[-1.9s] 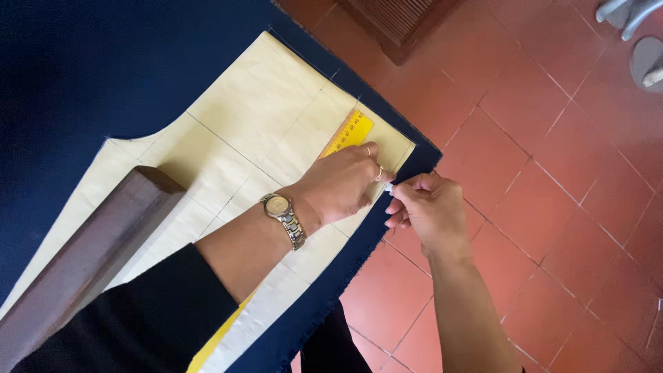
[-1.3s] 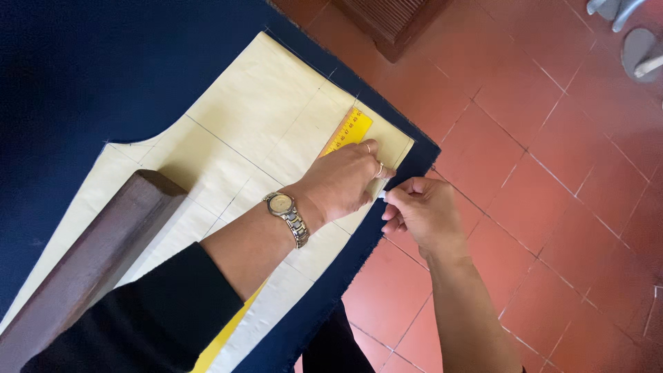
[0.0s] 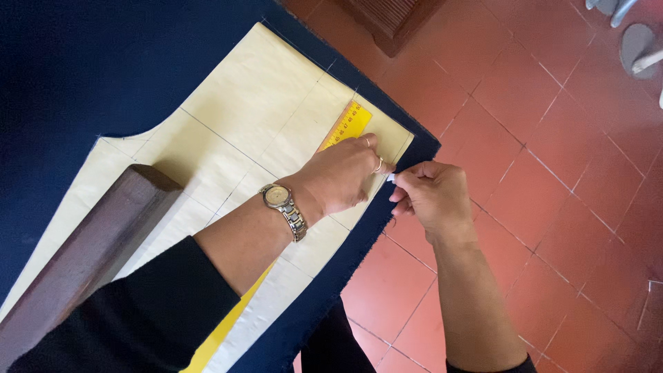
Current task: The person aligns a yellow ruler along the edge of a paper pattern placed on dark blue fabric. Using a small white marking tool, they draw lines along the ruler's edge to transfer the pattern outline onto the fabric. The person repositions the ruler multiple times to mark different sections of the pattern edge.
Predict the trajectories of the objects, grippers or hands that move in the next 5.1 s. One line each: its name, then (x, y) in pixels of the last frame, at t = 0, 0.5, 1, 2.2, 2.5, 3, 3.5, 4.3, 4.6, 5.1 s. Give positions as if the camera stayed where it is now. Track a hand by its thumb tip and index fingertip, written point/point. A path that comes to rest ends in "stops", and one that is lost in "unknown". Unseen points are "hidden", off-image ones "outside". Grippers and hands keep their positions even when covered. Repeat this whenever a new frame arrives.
small white tailor's chalk: (392, 177) (378, 197) (380, 205) (379, 195) (378, 201) (366, 215) (359, 237) (361, 227) (351, 239) (340, 270)
left hand: (362, 198)/(388, 171) (363, 196)/(387, 168) (365, 190)/(386, 174) (362, 206)/(387, 180) (361, 206)/(387, 179) (359, 213)/(389, 178) (357, 209)/(378, 185) (337, 239)/(357, 215) (337, 238)/(356, 217) (339, 242)/(352, 224)
right hand: (395, 178)/(394, 180) (385, 200)/(381, 199) (387, 207)/(385, 209) (383, 196)/(382, 201) (383, 203)/(382, 207) (373, 219)/(370, 221) (365, 238)/(362, 243) (366, 229)/(365, 232) (360, 242)/(356, 243) (347, 273)/(342, 274)

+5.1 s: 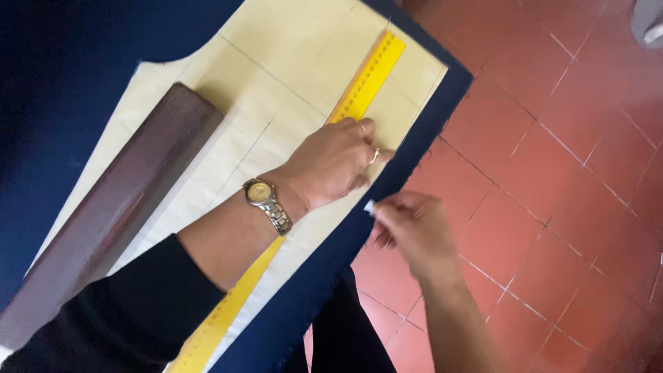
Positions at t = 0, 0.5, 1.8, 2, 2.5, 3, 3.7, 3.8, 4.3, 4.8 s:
small white tailor's chalk: (370, 207) (367, 203) (375, 184) (373, 187) (354, 211) (362, 208) (356, 209) (353, 211) (308, 261) (340, 230)
left hand: (367, 181)/(379, 163) (363, 194)/(370, 190) (350, 200)/(369, 177) (348, 202)/(366, 179) (346, 200)/(366, 176) (331, 209)/(349, 193) (335, 219)/(353, 201) (335, 217)/(354, 198) (333, 217)/(352, 198) (307, 238)/(319, 227)
right hand: (378, 209)/(372, 211) (371, 206)/(370, 208) (380, 184)/(380, 189) (377, 186)/(376, 191) (358, 212)/(358, 213) (367, 211)/(366, 214) (360, 209)/(362, 214) (358, 212)/(360, 216) (313, 263)/(313, 266) (345, 232)/(344, 235)

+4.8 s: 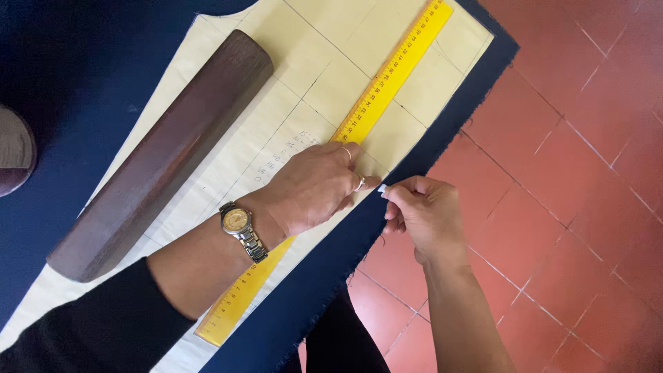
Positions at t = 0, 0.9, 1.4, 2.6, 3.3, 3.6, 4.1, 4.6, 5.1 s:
yellow ruler: (340, 144) (340, 144) (340, 144) (340, 144) (324, 175) (327, 177) (319, 188) (268, 249) (222, 319)
small white tailor's chalk: (382, 189) (361, 207) (353, 222) (297, 271) (386, 164) (384, 154) (387, 146) (384, 152) (384, 157)
left hand: (349, 196)/(360, 187) (353, 198)/(360, 187) (336, 207)/(350, 196) (321, 227)/(341, 211) (272, 271)/(255, 237) (278, 273)/(259, 246) (264, 272)/(264, 255) (207, 346)/(195, 310) outside/(174, 354)
right hand: (388, 190)/(386, 194) (362, 209)/(365, 212) (358, 225)/(354, 228) (300, 273)/(299, 277) (385, 163)/(381, 162) (387, 157)/(391, 157) (389, 148)/(397, 148) (382, 151)/(390, 153) (380, 157)/(397, 161)

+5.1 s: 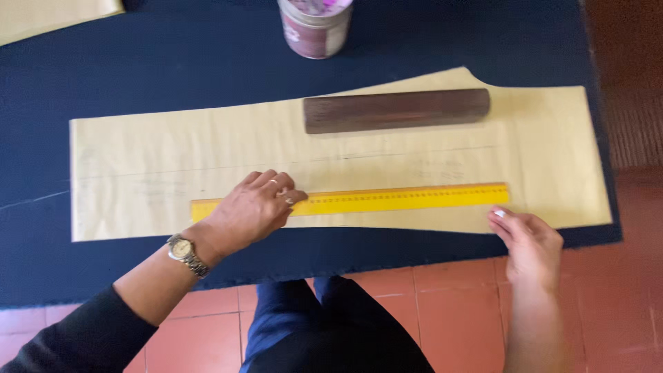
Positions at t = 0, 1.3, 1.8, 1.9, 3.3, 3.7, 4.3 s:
small white tailor's chalk: (499, 212) (444, 228) (424, 230) (426, 231) (401, 228) (392, 233) (399, 228)
left hand: (288, 203)/(304, 196) (404, 220)/(410, 217) (408, 221)/(424, 220) (407, 223)/(425, 221) (402, 221)/(418, 221) (398, 217)/(414, 221) (384, 219)/(398, 219)
right hand: (496, 211)/(506, 221) (448, 229)/(447, 236) (425, 232)/(423, 237) (428, 232)/(425, 237) (401, 231)/(401, 237) (392, 235)/(391, 240) (400, 230)/(398, 237)

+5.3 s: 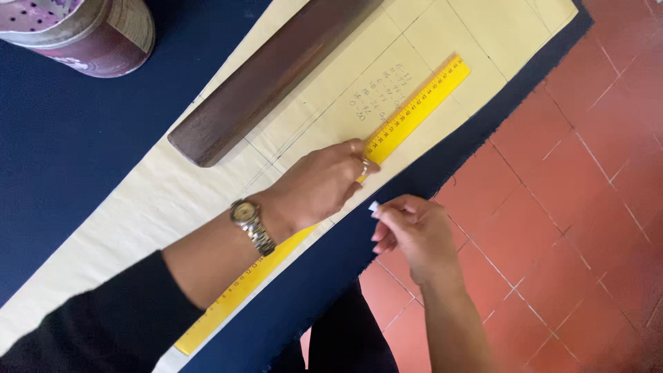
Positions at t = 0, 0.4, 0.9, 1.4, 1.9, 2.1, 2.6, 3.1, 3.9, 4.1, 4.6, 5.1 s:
small white tailor's chalk: (374, 207) (365, 206) (355, 227) (371, 218) (388, 192) (388, 188) (384, 187) (383, 186) (382, 188) (379, 190) (371, 197) (357, 216)
left hand: (359, 184)/(368, 175) (365, 205)/(371, 197) (358, 220)/(363, 204) (372, 213)/(376, 199) (372, 188)/(380, 173) (369, 188)/(383, 173) (367, 190)/(381, 175) (365, 186)/(381, 174) (365, 190)/(379, 175) stops
right hand: (377, 210)/(375, 214) (367, 209)/(365, 210) (356, 234)/(355, 221) (373, 222)/(367, 213) (393, 192)/(391, 200) (391, 190)/(389, 195) (388, 191)/(387, 199) (387, 190)/(387, 196) (386, 191)/(384, 199) (382, 194)/(382, 200) (376, 201)/(375, 208) (362, 219)/(362, 228)

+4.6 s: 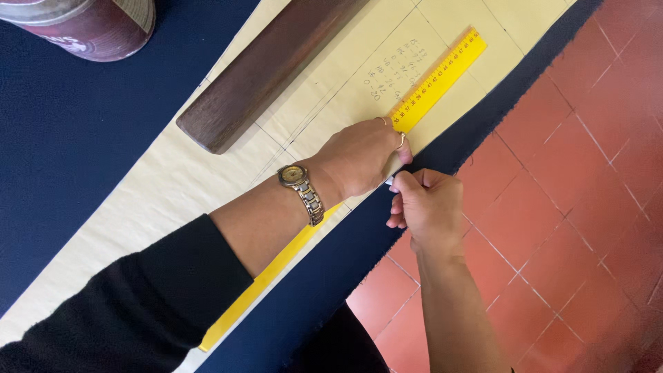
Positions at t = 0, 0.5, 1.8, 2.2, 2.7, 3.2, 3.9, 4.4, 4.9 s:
yellow ruler: (357, 168) (357, 168) (353, 195) stops
small white tailor's chalk: (391, 181) (377, 201) (389, 187) (387, 186) (381, 192) (367, 204) (351, 231) (354, 217) (346, 222)
left hand: (383, 167)/(400, 162) (380, 172)/(397, 162) (359, 196)/(358, 187) (358, 199)/(357, 188) (356, 201)/(359, 184) (355, 200)/(357, 184) (336, 216)/(336, 208) (308, 237)/(317, 226) (304, 242)/(305, 231)
right hand: (396, 185)/(395, 192) (382, 204)/(383, 214) (393, 191)/(394, 201) (391, 191)/(388, 201) (384, 196)/(382, 203) (372, 209)/(370, 213) (353, 234)/(353, 235) (359, 222)/(358, 227) (350, 225)/(351, 232)

